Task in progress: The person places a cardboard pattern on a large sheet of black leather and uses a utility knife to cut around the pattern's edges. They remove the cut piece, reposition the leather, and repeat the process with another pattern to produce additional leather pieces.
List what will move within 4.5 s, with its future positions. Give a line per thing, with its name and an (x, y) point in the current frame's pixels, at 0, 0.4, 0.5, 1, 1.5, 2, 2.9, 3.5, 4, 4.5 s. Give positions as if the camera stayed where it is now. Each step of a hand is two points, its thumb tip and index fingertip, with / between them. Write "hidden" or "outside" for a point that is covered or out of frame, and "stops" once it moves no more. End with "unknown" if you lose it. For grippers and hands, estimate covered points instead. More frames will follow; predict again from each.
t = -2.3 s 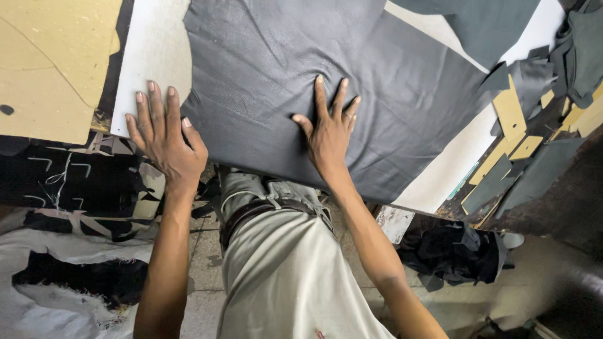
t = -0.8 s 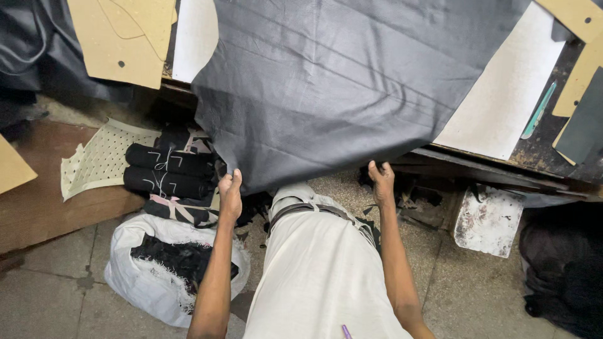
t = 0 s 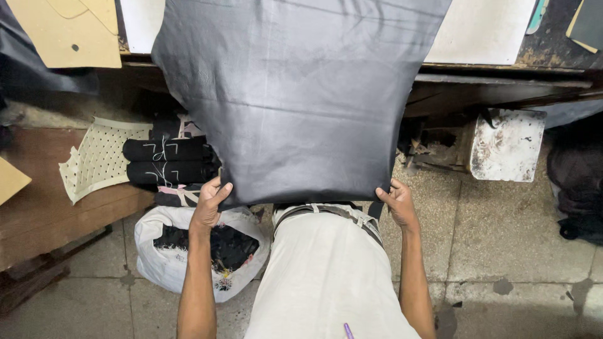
large black leather sheet: (297, 94) (299, 105) (298, 110) (298, 114) (308, 177) (307, 201) (307, 227) (307, 227) (305, 232) (304, 221)
left hand: (235, 181)/(241, 171) (250, 210)/(248, 185) (252, 214)/(250, 189) (250, 229)/(252, 204) (246, 263)/(250, 246) (270, 278)/(272, 273) (271, 287)/(271, 285) (272, 307)/(273, 292) (273, 309)/(273, 280) (278, 325)/(283, 307)
right hand: (373, 187)/(372, 173) (366, 205)/(365, 191) (366, 209)/(365, 194) (363, 224)/(359, 208) (355, 267)/(356, 250) (362, 290)/(363, 273) (376, 297)/(367, 295) (381, 292)/(372, 289) (334, 286)/(336, 279) (340, 300)/(340, 292)

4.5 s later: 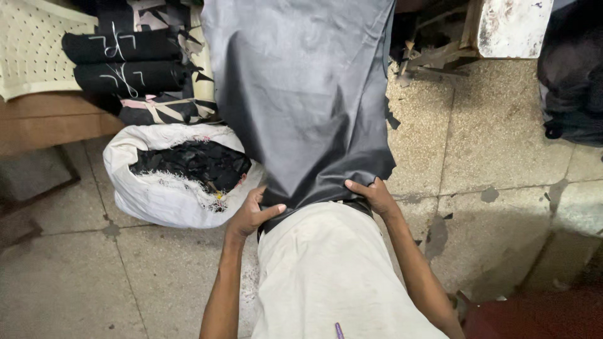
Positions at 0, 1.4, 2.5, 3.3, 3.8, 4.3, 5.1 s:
large black leather sheet: (301, 94) outside outside outside outside outside outside
left hand: (284, 208)/(286, 193) outside outside outside unknown
right hand: (348, 181)/(347, 177) outside outside unknown

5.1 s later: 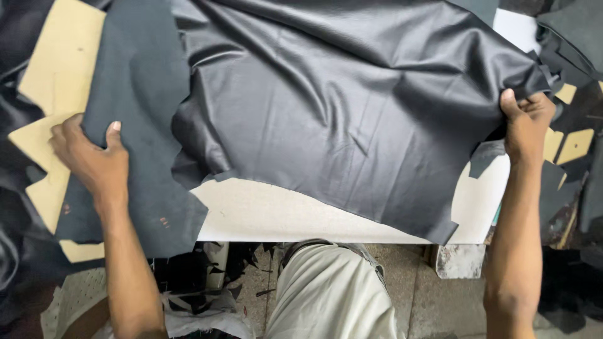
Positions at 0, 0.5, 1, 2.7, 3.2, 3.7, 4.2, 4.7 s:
large black leather sheet: (316, 108) (287, 109) (294, 124) (352, 116) (293, 111) (298, 124) (298, 131) (301, 146)
left hand: (118, 126)/(87, 114) (3, 131)/outside (85, 150)/(79, 143) outside (164, 230)/(165, 222) (165, 198)/(170, 213) (182, 231)/(170, 232) (404, 187)/(397, 160)
right hand: (503, 88)/(512, 101) (499, 64)/(500, 67) (438, 191)/(453, 195) unknown

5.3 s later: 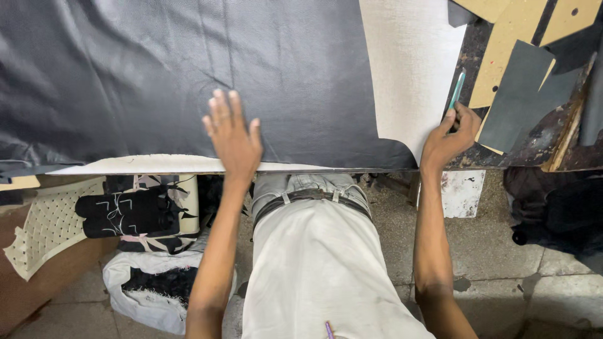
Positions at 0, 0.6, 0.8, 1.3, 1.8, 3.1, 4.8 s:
large black leather sheet: (188, 80) (175, 76) (174, 82) (162, 49) (140, 7) (146, 16) (117, 75)
teal utility knife: (455, 96) (460, 111) (461, 116) (496, 93) outside hidden hidden
left hand: (258, 118)/(232, 92) (220, 147)/(196, 122) (230, 143)/(215, 114) (134, 16)/outside (170, 42)/(144, 0) (184, 50)/(159, 10) (191, 142)/(159, 113)
right hand: (453, 110)/(458, 103) (457, 113)/(455, 105) (471, 116)/(472, 108) (484, 97)/(493, 88) outside outside outside

